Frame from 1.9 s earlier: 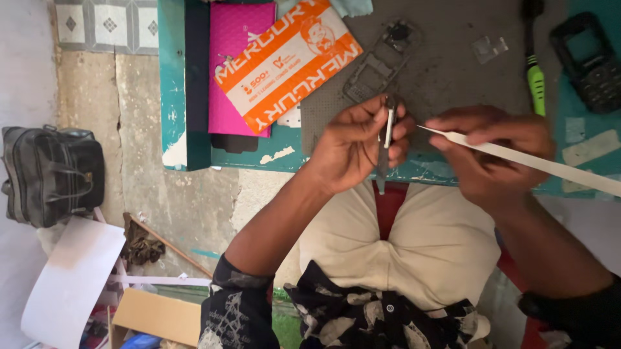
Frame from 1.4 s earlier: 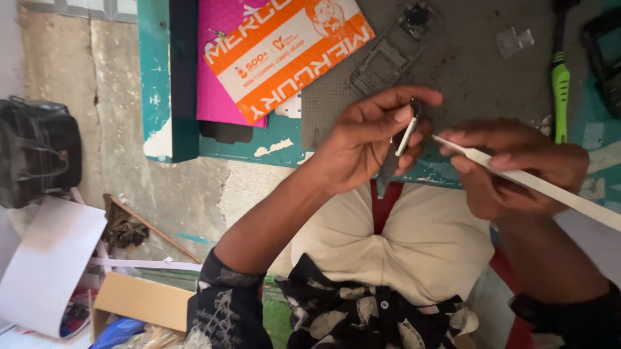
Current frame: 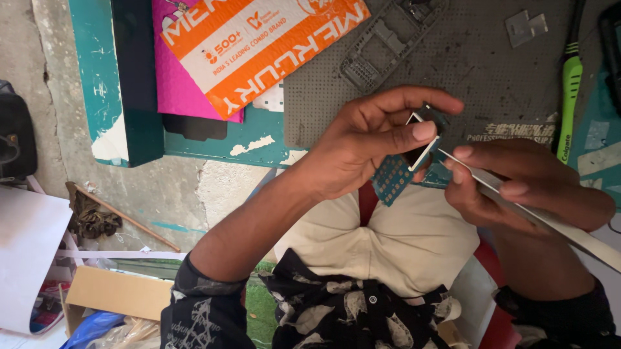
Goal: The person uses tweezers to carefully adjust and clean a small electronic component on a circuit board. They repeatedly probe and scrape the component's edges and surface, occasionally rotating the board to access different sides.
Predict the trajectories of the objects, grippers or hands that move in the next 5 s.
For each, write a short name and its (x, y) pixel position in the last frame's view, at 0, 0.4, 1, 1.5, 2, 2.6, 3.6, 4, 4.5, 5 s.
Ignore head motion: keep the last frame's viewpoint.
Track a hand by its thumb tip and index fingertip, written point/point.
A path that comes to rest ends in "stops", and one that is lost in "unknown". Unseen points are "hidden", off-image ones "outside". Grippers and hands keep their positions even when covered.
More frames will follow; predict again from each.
teal phone circuit board with screen: (409, 156) (369, 107) (325, 92) (305, 58) (288, 21) outside outside outside outside outside
long metal tweezers: (534, 213) (505, 179) (473, 177) (464, 134) (459, 77) (457, 24) outside outside outside outside
left hand: (424, 132)/(448, 114) (380, 83)/(403, 65) (332, 69)/(354, 46) (312, 25)/(338, 4) outside outside outside outside outside outside
right hand: (460, 190)/(498, 175) (425, 160)/(433, 125) (397, 154)/(413, 126) (371, 109)/(388, 64) (353, 49)/outside (339, 6)/outside outside outside outside outside

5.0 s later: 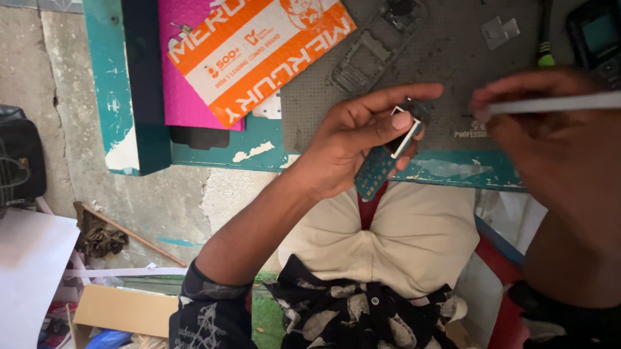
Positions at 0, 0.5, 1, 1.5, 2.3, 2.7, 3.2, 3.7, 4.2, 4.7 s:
teal phone circuit board with screen: (390, 149) (414, 148) (413, 149) (405, 134) (407, 141) (419, 148) (432, 150) (433, 149) (427, 142) (428, 143)
long metal tweezers: (558, 104) (611, 104) (611, 96) (588, 104) (574, 196) (605, 175) outside outside (613, 158) (599, 177)
left hand: (407, 119)/(433, 96) (435, 117)/(461, 88) (436, 115)/(461, 89) (425, 97)/(454, 70) (425, 106)/(451, 83) (443, 116)/(469, 81) (458, 116)/(486, 84) (461, 115)/(486, 90) (455, 106)/(482, 83) (455, 108)/(481, 83)
right hand: (489, 111)/(498, 90) (523, 105)/(523, 98) (561, 99)/(564, 78) (531, 119)/(556, 95) (461, 178)/(494, 134) (480, 147)/(515, 117) (521, 138)/(531, 123) (531, 134)/(542, 114) (519, 163)/(536, 135) (497, 155)/(514, 127)

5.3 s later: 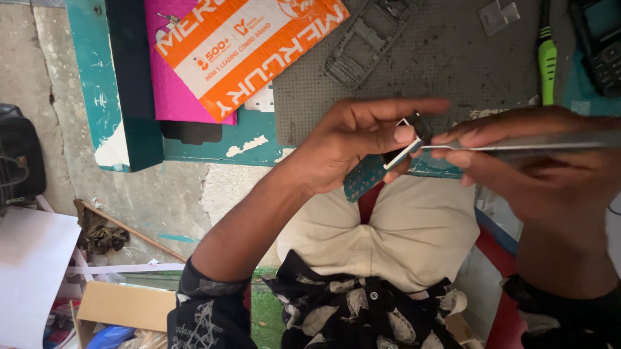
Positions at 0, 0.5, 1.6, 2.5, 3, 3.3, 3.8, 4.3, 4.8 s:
teal phone circuit board with screen: (388, 157) (394, 156) (393, 154) (400, 134) (398, 112) (392, 100) (369, 100) (373, 101) (405, 108)
long metal tweezers: (534, 146) (537, 124) (530, 129) (575, 30) (566, 34) (557, 94) (510, 156) (513, 139) (547, 78)
left hand: (410, 134)/(439, 110) (417, 133)/(445, 111) (420, 129)/(446, 106) (423, 102)/(455, 80) (424, 76)/(457, 60) (413, 66)/(444, 48) (387, 68)/(417, 52) (395, 72)/(423, 51) (434, 77)/(459, 59)
right hand: (463, 155)/(471, 132) (475, 137)/(481, 121) (488, 145)/(487, 130) (484, 83)/(537, 43) (490, 74)/(516, 46) (502, 110)/(520, 82) (475, 156)/(448, 133) (455, 152)/(450, 113) (498, 95)/(511, 67)

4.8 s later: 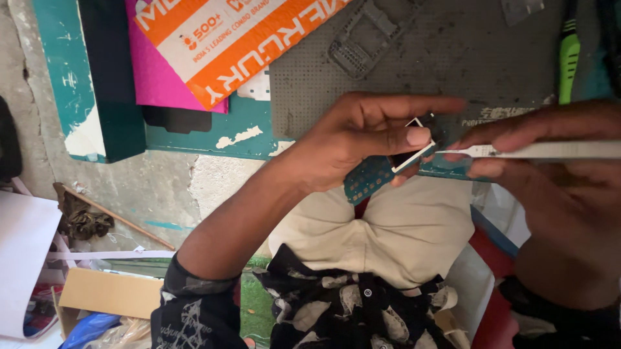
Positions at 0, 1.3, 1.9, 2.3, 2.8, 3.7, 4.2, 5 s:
teal phone circuit board with screen: (393, 160) (394, 151) (405, 144) (413, 133) (381, 118) (361, 111) (334, 90) (334, 95)
long metal tweezers: (543, 150) (534, 112) (553, 124) (585, 114) (540, 138) (513, 114) (473, 169) (434, 154)
left hand: (425, 136)/(453, 111) (424, 131)/(453, 101) (438, 125)/(463, 83) (446, 104)/(470, 64) (408, 86)/(442, 62) (380, 72)/(426, 54) (338, 11)/(428, 55) (339, 13)/(436, 68)
right hand: (491, 158)/(506, 133) (489, 131)/(495, 110) (478, 127)/(494, 114) (505, 136)/(509, 117) (470, 155)/(463, 135) (491, 186)/(472, 123) (428, 174)/(421, 118) (396, 152)/(377, 105)

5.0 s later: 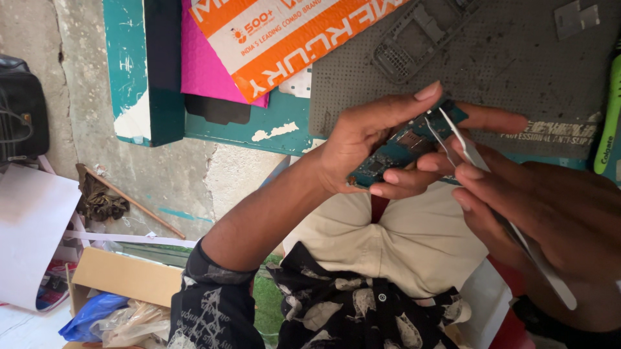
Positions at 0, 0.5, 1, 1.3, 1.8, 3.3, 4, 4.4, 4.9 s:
teal phone circuit board with screen: (408, 142) (408, 148) (420, 149) (411, 145) (435, 122) (423, 128) (427, 140) (425, 144) (420, 156)
long metal tweezers: (505, 208) (504, 213) (550, 215) (564, 186) (579, 192) (553, 217) (609, 192) (615, 181) (618, 175)
left hand: (428, 81)/(504, 127) (433, 90)/(504, 130) (438, 108)/(496, 114) (433, 101)/(474, 84) (458, 86)/(486, 68) (447, 101)/(484, 68) (469, 100)/(510, 82) (470, 105)/(511, 87) (468, 121)/(513, 112)
right hand: (460, 198)/(456, 163) (466, 204)/(462, 172) (511, 226)/(512, 189) (553, 198)/(569, 161) (618, 197)/(564, 161) (520, 185)/(551, 172) (569, 165)/(587, 150) (578, 163)/(604, 141) (591, 164)/(613, 133)

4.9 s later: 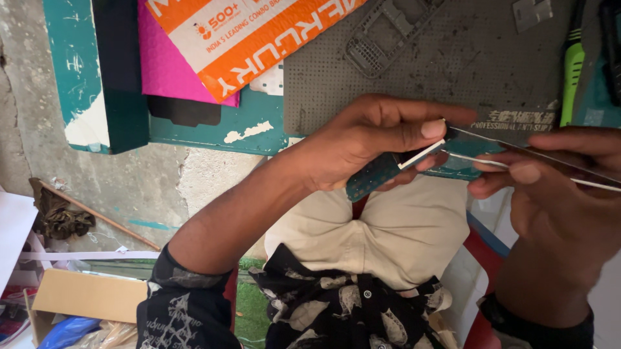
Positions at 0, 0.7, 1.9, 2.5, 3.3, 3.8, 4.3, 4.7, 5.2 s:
teal phone circuit board with screen: (400, 159) (404, 160) (406, 153) (418, 148) (415, 148) (428, 155) (410, 156) (417, 138) (412, 138)
long metal tweezers: (548, 167) (550, 177) (536, 223) (503, 231) (553, 181) (571, 196) (569, 240) (587, 173) (562, 189)
left hand: (436, 131)/(469, 121) (439, 131)/(473, 117) (439, 128)/(469, 112) (445, 133)/(471, 92) (448, 126)/(476, 98) (465, 135)/(494, 107) (431, 130)/(462, 107) (451, 102)/(489, 81) (441, 108)/(477, 86)
right hand: (529, 159)/(543, 135) (545, 169)/(556, 160) (497, 218)/(510, 189) (471, 234)/(474, 196) (530, 175)/(539, 159) (548, 202)/(559, 184) (535, 221)/(545, 212) (567, 176)/(596, 160) (516, 178)/(545, 169)

